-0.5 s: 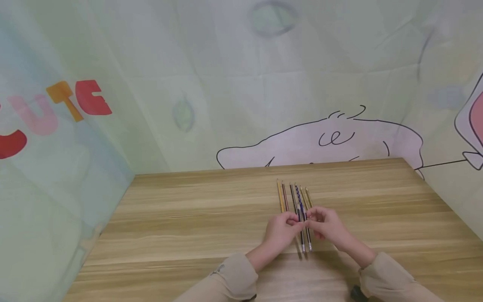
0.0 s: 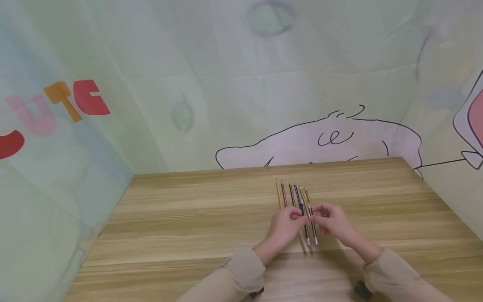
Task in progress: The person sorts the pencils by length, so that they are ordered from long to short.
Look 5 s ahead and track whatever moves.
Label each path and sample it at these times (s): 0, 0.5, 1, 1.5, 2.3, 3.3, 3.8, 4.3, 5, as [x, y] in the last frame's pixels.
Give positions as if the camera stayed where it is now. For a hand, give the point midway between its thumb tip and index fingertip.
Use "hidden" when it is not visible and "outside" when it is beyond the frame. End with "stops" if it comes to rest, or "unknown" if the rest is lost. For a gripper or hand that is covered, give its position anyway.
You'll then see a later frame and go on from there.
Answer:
dark blue pencil: [305, 222] [312, 210] [313, 202] stops
short black striped pencil: [313, 225] [322, 217] [330, 214] [332, 213] [335, 214] [336, 213] stops
left hand: [296, 216] [302, 204] [304, 196] stops
right hand: [300, 214] [310, 207] [317, 205] [320, 204] [323, 205] [325, 206] [327, 206] stops

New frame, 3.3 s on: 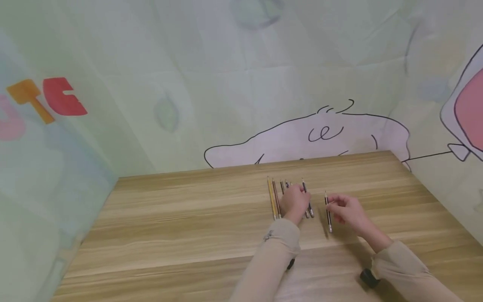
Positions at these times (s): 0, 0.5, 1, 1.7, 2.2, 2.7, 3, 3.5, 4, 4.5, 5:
short black striped pencil: [328, 211] [330, 211] [331, 211] [332, 211] [332, 212] [332, 212] [332, 211] [331, 211] [331, 210] [327, 204] [322, 201]
right hand: [316, 203] [319, 203] [319, 203] [320, 203] [321, 204] [320, 203] [320, 202] [320, 202] [319, 201] [315, 195] [310, 191]

